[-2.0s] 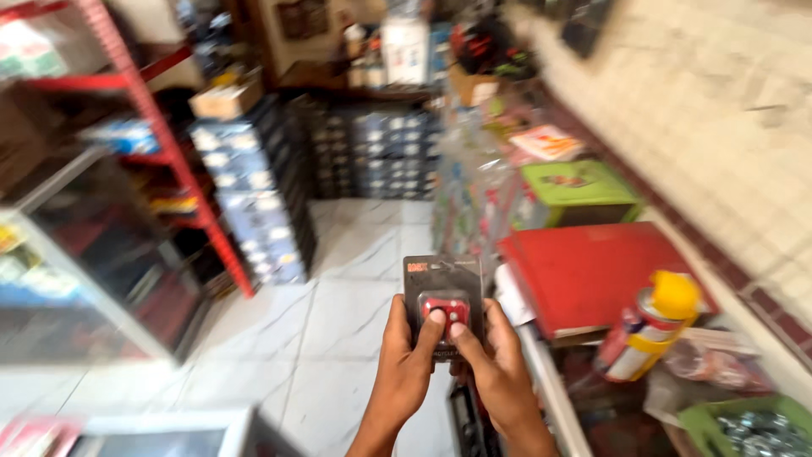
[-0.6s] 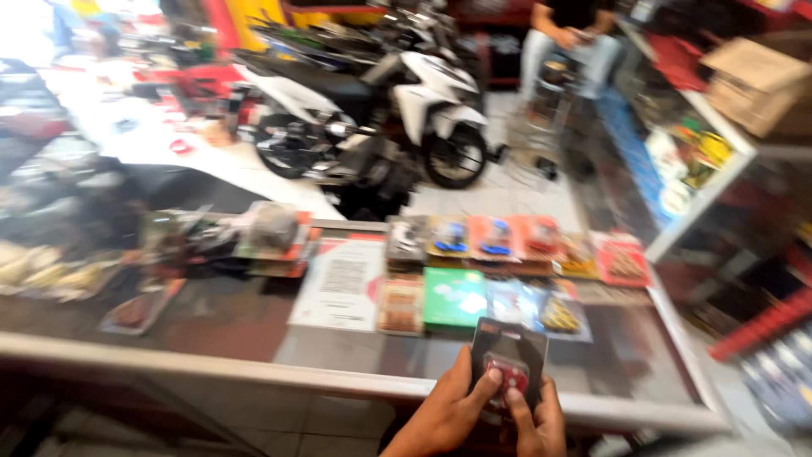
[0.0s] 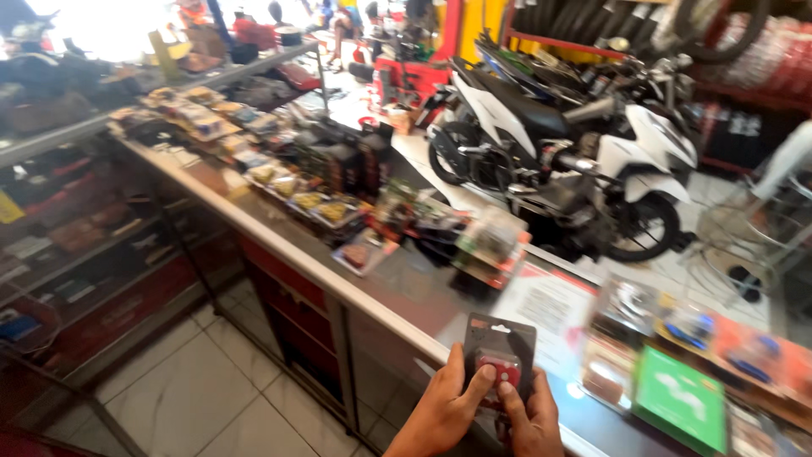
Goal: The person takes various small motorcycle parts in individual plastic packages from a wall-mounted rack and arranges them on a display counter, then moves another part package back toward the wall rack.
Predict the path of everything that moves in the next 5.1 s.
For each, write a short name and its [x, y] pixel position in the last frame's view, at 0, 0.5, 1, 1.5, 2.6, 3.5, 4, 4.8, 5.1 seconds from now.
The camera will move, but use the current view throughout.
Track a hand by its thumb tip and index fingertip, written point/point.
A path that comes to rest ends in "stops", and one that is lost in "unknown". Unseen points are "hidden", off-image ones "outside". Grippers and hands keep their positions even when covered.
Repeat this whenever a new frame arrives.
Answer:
grey blister pack with red hook part: [497, 366] [283, 297] [170, 286] [158, 213] [32, 151] [47, 116] [98, 105] [89, 95] [85, 72]
left hand: [491, 365]/[480, 359] [260, 294]/[268, 298] [146, 280]/[158, 282] [142, 207]/[143, 216] [5, 149]/[25, 159] [17, 105]/[31, 117] [48, 77]/[52, 86] [56, 65]/[55, 72] [68, 55]/[68, 63]
right hand: [503, 381]/[510, 362] [295, 309]/[303, 297] [182, 291]/[187, 284] [166, 218]/[170, 214] [34, 150]/[43, 152] [56, 120]/[58, 119] [124, 124]/[133, 122] [110, 113]/[120, 115] [89, 76]/[106, 78]

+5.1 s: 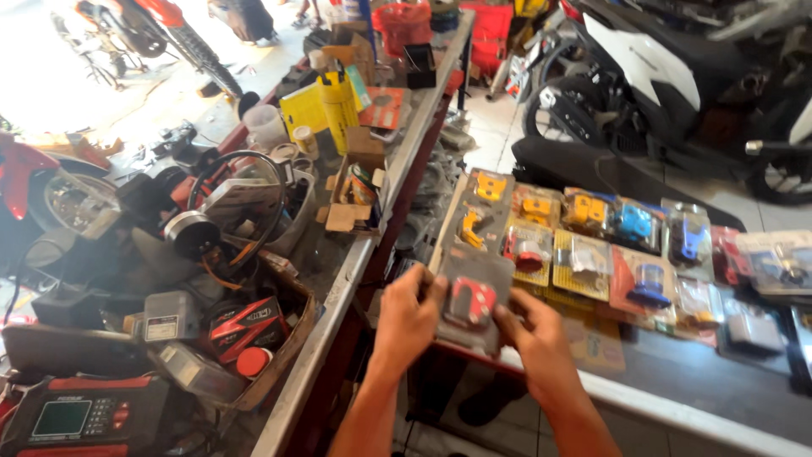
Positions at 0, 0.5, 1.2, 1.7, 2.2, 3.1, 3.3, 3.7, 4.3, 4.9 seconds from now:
left hand: [442, 280]/[433, 294] [439, 278]/[432, 291] [441, 277]/[437, 290] [438, 278]/[432, 291] [438, 281]/[432, 294] [456, 319]/[446, 316] [490, 360]/[482, 355] [621, 420]/[618, 409] outside outside
right hand: [497, 310]/[494, 288] [485, 308]/[491, 280] [487, 304]/[488, 281] [489, 304]/[486, 286] [487, 307]/[485, 289] [515, 346]/[519, 322] [537, 368]/[538, 345] [632, 420]/[633, 398] outside outside

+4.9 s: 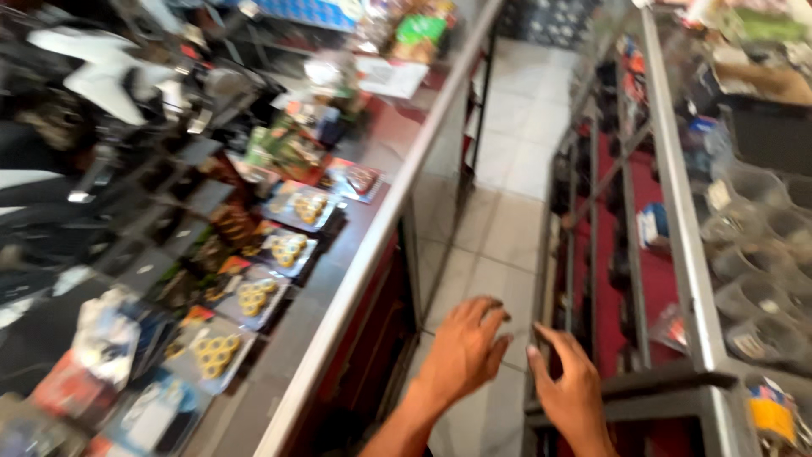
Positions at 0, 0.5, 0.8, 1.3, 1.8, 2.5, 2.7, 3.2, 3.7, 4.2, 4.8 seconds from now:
left hand: [506, 340]/[503, 318] [525, 260]/[525, 243] [549, 224]/[551, 209] [651, 167]/[650, 157] [683, 144]/[680, 136] [664, 62]/[664, 57] [656, 47]/[656, 41] [680, 6]/outside outside outside outside
right hand: [531, 347]/[538, 323] [544, 284]/[556, 265] [575, 245]/[586, 228] [665, 187]/[671, 177] [693, 159]/[698, 149] [675, 73]/[678, 68] [670, 55]/[672, 51] [690, 16]/[694, 8] [714, 2]/outside outside outside

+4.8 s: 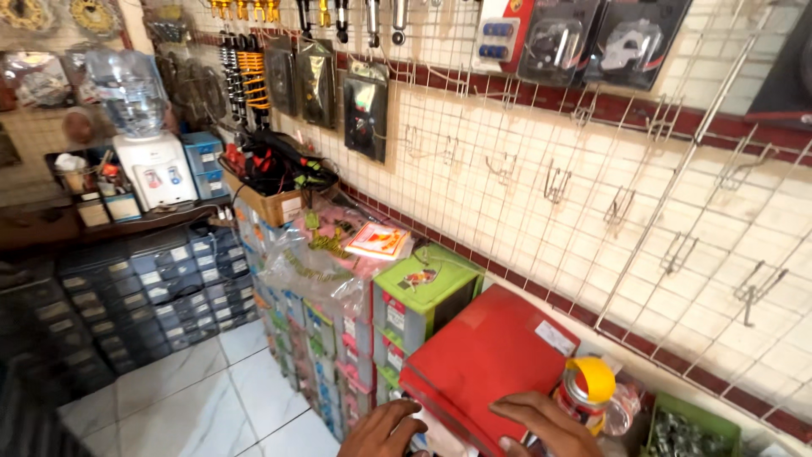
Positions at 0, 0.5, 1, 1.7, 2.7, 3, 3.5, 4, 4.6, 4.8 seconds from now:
black Ryoto blister pack with silver part: [631, 44] [631, 44] [631, 44] [642, 17] [660, 9] [663, 9] [649, 7] [618, 13] [476, 139] [444, 172]
left hand: [427, 447]/[418, 427] [444, 305]/[449, 284] [502, 189]/[508, 169] [580, 8]/outside outside outside outside outside [442, 138]/[447, 137] [416, 172]/[414, 168]
right hand: [507, 441]/[497, 406] [542, 263]/[542, 227] [610, 141]/[624, 117] [636, 42]/[668, 18] [625, 5]/outside outside outside [589, 5]/outside [454, 137]/[468, 125] [430, 170]/[438, 159]

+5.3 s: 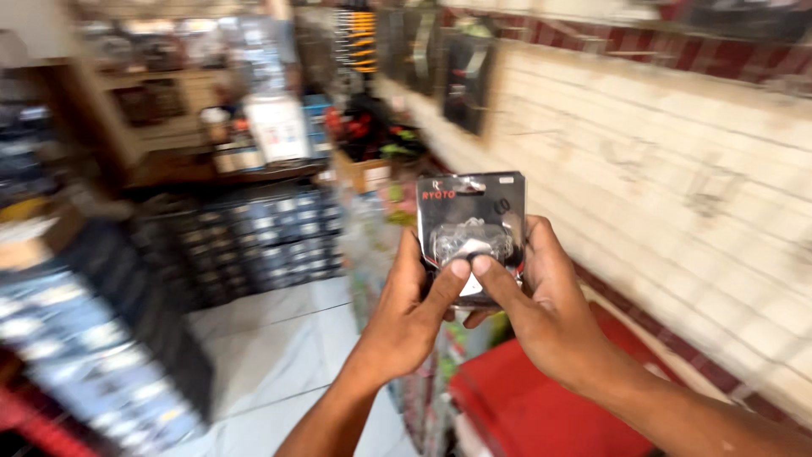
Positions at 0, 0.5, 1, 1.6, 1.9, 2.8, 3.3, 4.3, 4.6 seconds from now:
black Ryoto blister pack with silver part: [472, 239] [77, 446] outside outside hidden hidden hidden hidden hidden
left hand: [461, 262]/[452, 231] outside/[79, 448] outside unknown
right hand: [482, 257]/[484, 228] outside/[102, 426] outside outside outside unknown

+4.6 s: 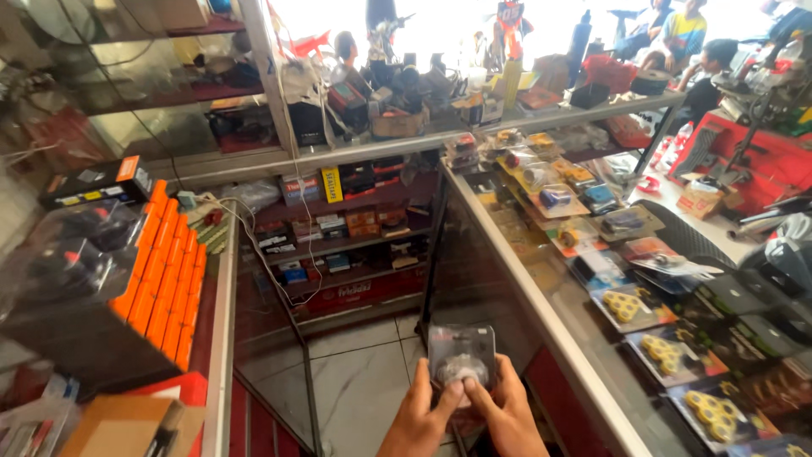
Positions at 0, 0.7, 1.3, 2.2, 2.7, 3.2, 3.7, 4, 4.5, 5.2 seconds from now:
black Ryoto blister pack with silver part: [462, 366] [383, 249] [406, 169] [440, 147] [459, 158] [462, 159] [461, 165] [463, 168] [460, 166] [459, 159]
left hand: [456, 385]/[440, 363] [374, 252]/[379, 252] [399, 172]/[399, 173] [429, 140]/[431, 143] [430, 116]/[436, 112] [431, 156]/[447, 131] [435, 163]/[465, 127] [435, 151]/[462, 113] [450, 135]/[454, 108] [447, 136]/[454, 106]
right hand: [469, 382]/[472, 361] [385, 255]/[393, 249] [406, 170]/[412, 170] [440, 157]/[450, 158] [456, 158]/[467, 161] [459, 160]/[470, 162] [453, 165]/[467, 166] [454, 168]/[467, 170] [458, 161]/[481, 169] [447, 157]/[480, 160]

